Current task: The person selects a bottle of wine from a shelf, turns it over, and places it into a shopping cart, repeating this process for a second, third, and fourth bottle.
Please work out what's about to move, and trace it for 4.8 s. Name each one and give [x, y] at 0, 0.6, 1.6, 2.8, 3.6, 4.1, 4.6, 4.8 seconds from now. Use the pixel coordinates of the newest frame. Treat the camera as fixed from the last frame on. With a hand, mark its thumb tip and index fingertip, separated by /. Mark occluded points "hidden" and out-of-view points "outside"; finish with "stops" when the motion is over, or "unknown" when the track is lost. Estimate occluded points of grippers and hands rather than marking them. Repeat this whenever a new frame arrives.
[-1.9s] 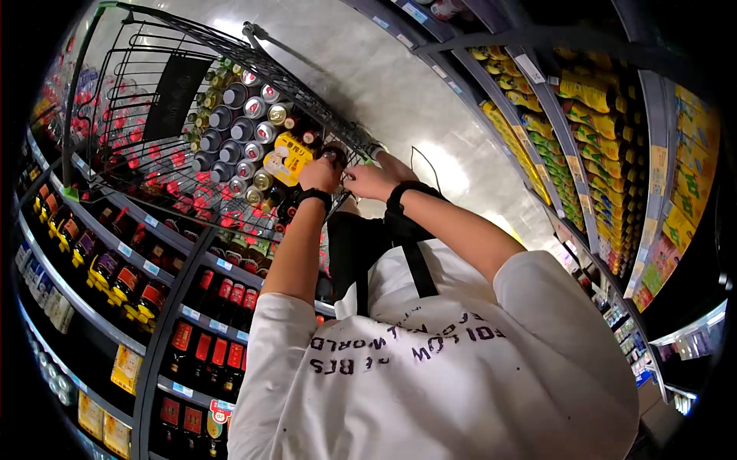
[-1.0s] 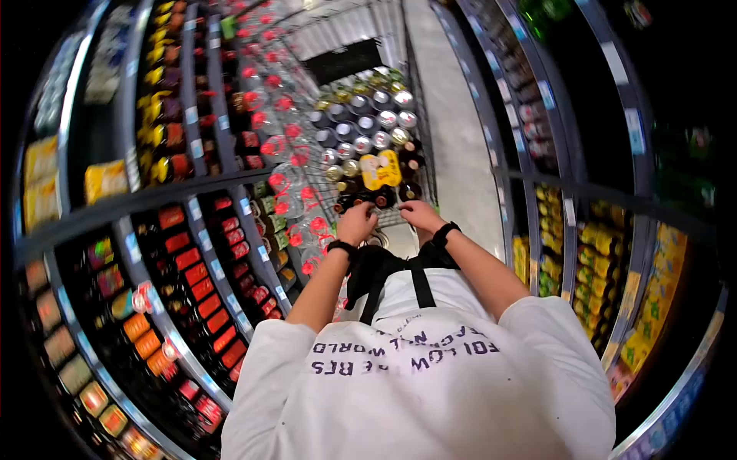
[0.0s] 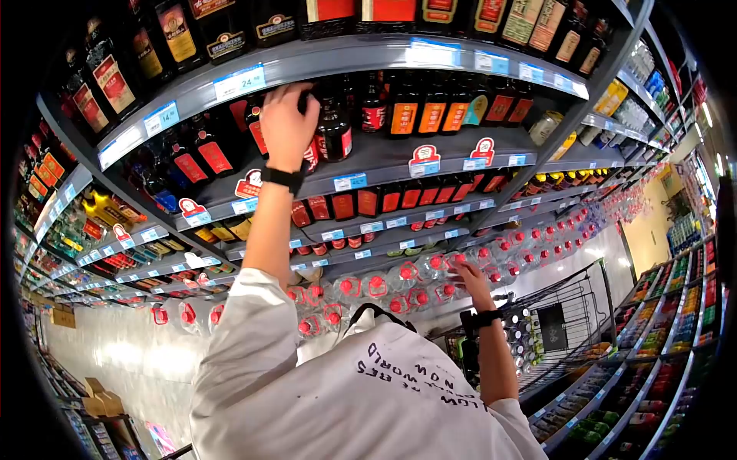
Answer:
wire shopping cart: [536, 333] [536, 333] [536, 333] [533, 347] [517, 353] [502, 363] stops
round wine bottle with red 1743 label: [304, 144] [309, 148] [472, 291] [449, 319] [431, 305] [467, 322] [485, 347] [486, 347]
left hand: [311, 92]/[309, 81] [335, 105]/[333, 84] [496, 244]/[500, 232] [482, 290]/[484, 301] [455, 272]/[462, 285] [484, 287]/[486, 299] [515, 307]/[518, 321] [513, 309]/[514, 325]
right hand: [460, 264]/[453, 261] [407, 243]/[403, 241] [468, 329]/[470, 292] [456, 371]/[458, 368] [431, 382]/[434, 383] [455, 359]/[488, 332] [502, 374]/[477, 348] [504, 373]/[477, 345]

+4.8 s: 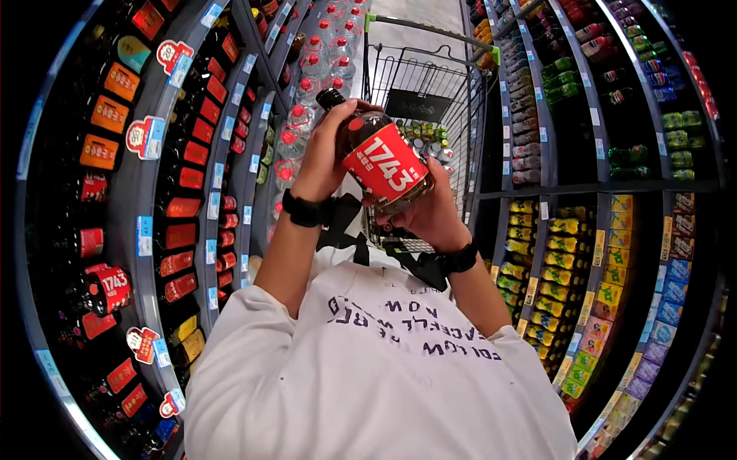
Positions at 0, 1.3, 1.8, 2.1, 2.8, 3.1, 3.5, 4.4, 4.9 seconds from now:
round wine bottle with red 1743 label: [380, 158] [386, 165] [421, 183] [426, 186] [394, 110] [388, 108] [384, 109] [382, 117] [382, 117]
left hand: [349, 99]/[374, 107] [355, 108]/[378, 115] [404, 151]/[401, 142] [420, 168]/[418, 157] [397, 103]/[397, 96] [387, 100]/[388, 96] [378, 95]/[378, 94] [197, 170]/[194, 167] [71, 301]/[59, 313]
right hand: [432, 150]/[373, 165] [421, 168]/[401, 170] [460, 175]/[411, 191] [450, 171]/[420, 178] [398, 121]/[400, 115] [395, 123]/[393, 118] [394, 137]/[389, 139] [369, 169]/[359, 164] [281, 207]/[272, 210]

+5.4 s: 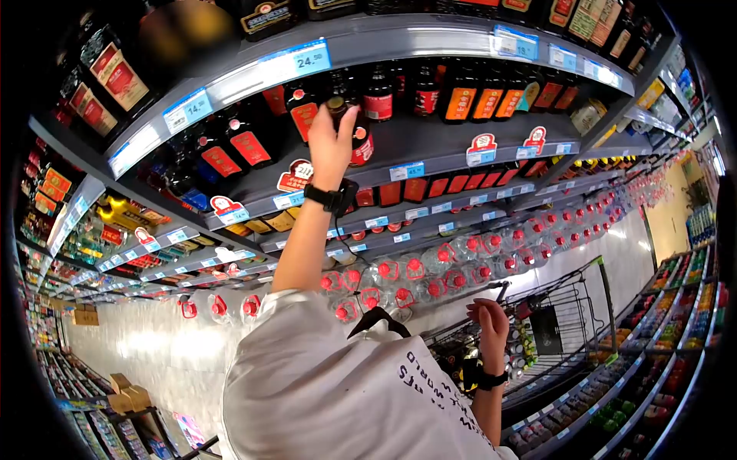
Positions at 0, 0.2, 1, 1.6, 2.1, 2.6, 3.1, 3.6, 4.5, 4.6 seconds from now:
round wine bottle with red 1743 label: [355, 138] [358, 147] [491, 450] outside outside [480, 453] [483, 443] [493, 437] [489, 447] [487, 450]
left hand: [354, 105]/[345, 103] [350, 125]/[349, 118] outside outside outside [502, 459]/[502, 455] [508, 438]/[504, 440] [509, 435]/[509, 432] [498, 447]/[509, 443] [501, 454]/[511, 450]
right hand: [483, 304]/[477, 298] [488, 320]/[481, 314] outside/[513, 454] outside outside outside/[492, 451] outside/[481, 445] [514, 440]/[477, 447] outside/[508, 437] outside/[505, 434]

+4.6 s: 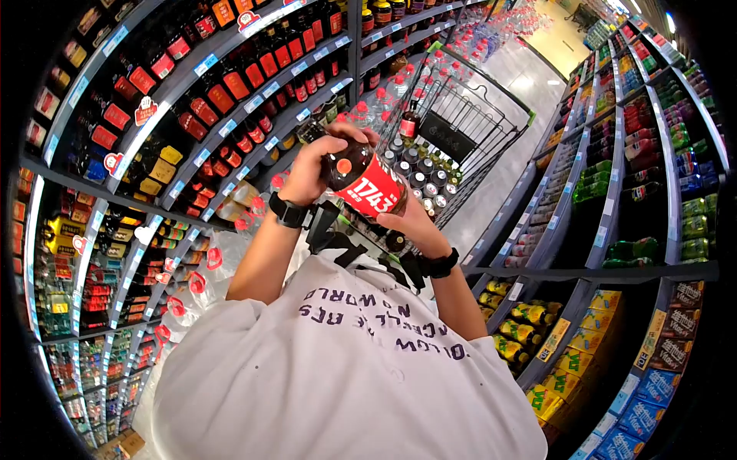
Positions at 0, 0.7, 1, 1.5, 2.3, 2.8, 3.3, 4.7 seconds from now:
wire shopping cart: [438, 155] [438, 155] [438, 155] [438, 155] [438, 155] [437, 149] [428, 156] [382, 179]
round wine bottle with red 1743 label: [363, 179] [356, 176] [387, 160] [403, 149] [403, 160] [405, 169] stops
left hand: [339, 137]/[362, 137] [414, 122]/[409, 117] [435, 120]/[432, 114] [442, 128]/[439, 123] [436, 130]/[436, 123] [434, 119]/[436, 111] [339, 218]/[345, 206] [289, 254]/[304, 238]
right hand: [377, 214]/[388, 166] [403, 163]/[417, 156] [421, 144]/[428, 149] [397, 163]/[395, 163] [380, 197]/[378, 196] [392, 223]/[392, 223] [387, 268]/[395, 258] [351, 288]/[365, 283]

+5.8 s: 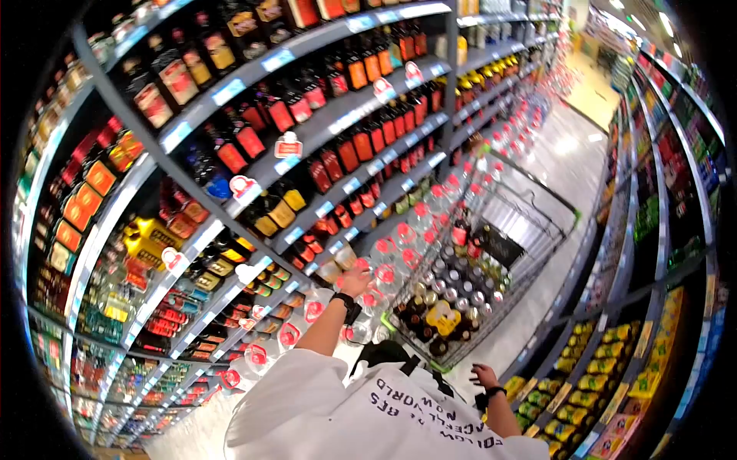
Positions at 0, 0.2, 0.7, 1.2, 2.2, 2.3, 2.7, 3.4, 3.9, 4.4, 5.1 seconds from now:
square dark wine bottle with red label: [248, 138] [248, 138] [248, 137] [257, 138] [393, 270] [409, 278] [434, 285] [454, 288] [466, 317] [490, 339] [493, 337]
square dark wine bottle with red label: hidden hidden hidden hidden [221, 128] [221, 128] [257, 114] [281, 114] [379, 246] [399, 286] [428, 338]
left hand: [372, 274]/[368, 267] [321, 236]/[319, 229] [234, 117]/[224, 107] [243, 104]/[234, 103] [317, 148]/[323, 143] [273, 102]/[275, 100] [288, 109]/[270, 102] [291, 128]/[279, 99] [372, 220]/[393, 230] [389, 264]/[413, 265] [416, 313]/[455, 321]
right hand: [472, 366]/[471, 361] [475, 363]/[473, 359] [451, 326]/[450, 323] [434, 314]/[434, 310] [352, 283]/[374, 253] [368, 288]/[387, 265] [398, 290]/[417, 272] [420, 287]/[448, 274] [457, 320]/[463, 309] [499, 359]/[494, 340] [505, 372]/[509, 346]

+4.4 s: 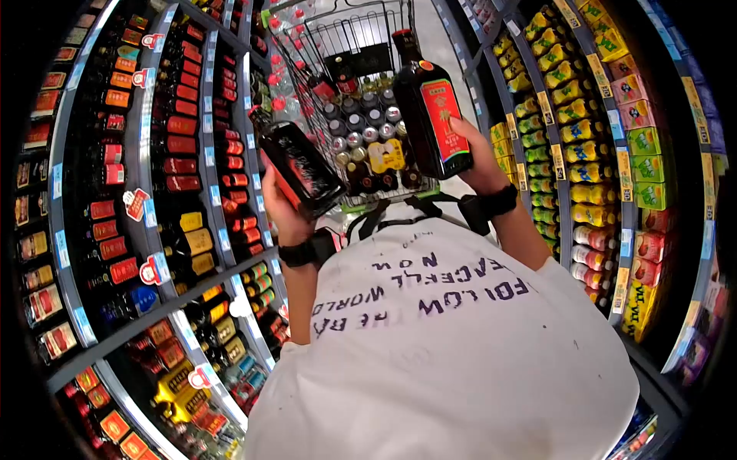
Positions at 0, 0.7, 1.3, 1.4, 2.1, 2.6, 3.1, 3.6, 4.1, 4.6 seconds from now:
square dark wine bottle with red label: [432, 113] [451, 106] [460, 114] [467, 117] [467, 115] [474, 113] [473, 118] [472, 114] [471, 125] [474, 120]
square dark wine bottle with red label: [297, 164] [369, 168] [389, 160] [392, 165] [337, 194] [327, 213] [341, 215] [334, 213] [347, 214] [359, 207]
left hand: [268, 161]/[290, 136] [329, 163]/[372, 127] [350, 162]/[381, 132] [385, 173]/[389, 145] [306, 214]/[330, 171] [309, 212]/[337, 178] [308, 234]/[335, 180] [323, 223]/[335, 183] [325, 216]/[345, 176] [344, 207]/[362, 170]
right hand: [456, 114]/[433, 106] [477, 120]/[452, 96] [489, 95]/[449, 105] [499, 102]/[448, 108] [491, 93]/[453, 104] [493, 95]/[457, 101] [492, 94]/[456, 105] [487, 92]/[449, 100] [491, 97]/[456, 112] [485, 104]/[457, 112]

